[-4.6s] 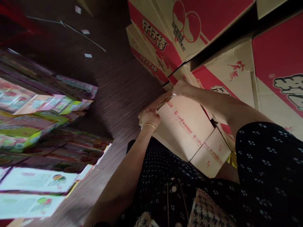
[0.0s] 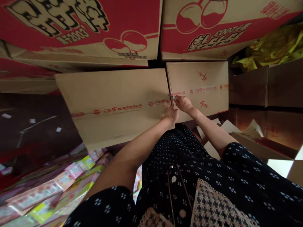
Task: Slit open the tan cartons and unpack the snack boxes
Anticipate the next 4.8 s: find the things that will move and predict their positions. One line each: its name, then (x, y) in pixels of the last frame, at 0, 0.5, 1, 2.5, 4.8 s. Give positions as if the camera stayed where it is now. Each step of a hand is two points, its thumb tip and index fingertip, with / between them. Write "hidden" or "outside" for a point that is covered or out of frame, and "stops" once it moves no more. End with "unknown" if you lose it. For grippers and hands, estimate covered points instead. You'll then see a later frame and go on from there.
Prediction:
small box cutter: (174, 99) (144, 103) hidden (158, 100) hidden
right hand: (173, 100)/(173, 101) (151, 104)/(151, 105) unknown

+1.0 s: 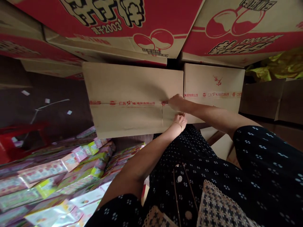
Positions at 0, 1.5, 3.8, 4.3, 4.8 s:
small box cutter: hidden (172, 99) hidden (154, 102) (152, 100)
left hand: (182, 122)/(183, 124) (170, 107)/(168, 108) unknown

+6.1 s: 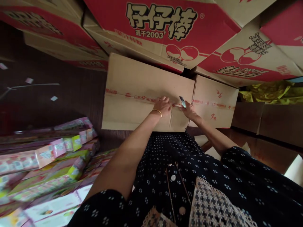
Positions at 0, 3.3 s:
small box cutter: (183, 103) (175, 120)
left hand: (170, 107)/(170, 105) (136, 119)/(134, 120)
right hand: (182, 106)/(182, 104) (174, 120)/(171, 120)

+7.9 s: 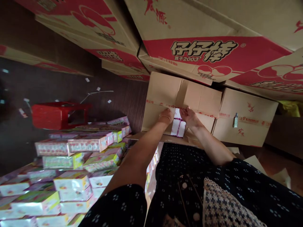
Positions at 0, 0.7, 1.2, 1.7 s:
tan carton of snack boxes: (181, 110) (181, 114) (178, 117) (178, 119)
right hand: (185, 106)/(186, 107) (159, 106)/(155, 106) (149, 103)/(148, 101) (148, 103)/(151, 100)

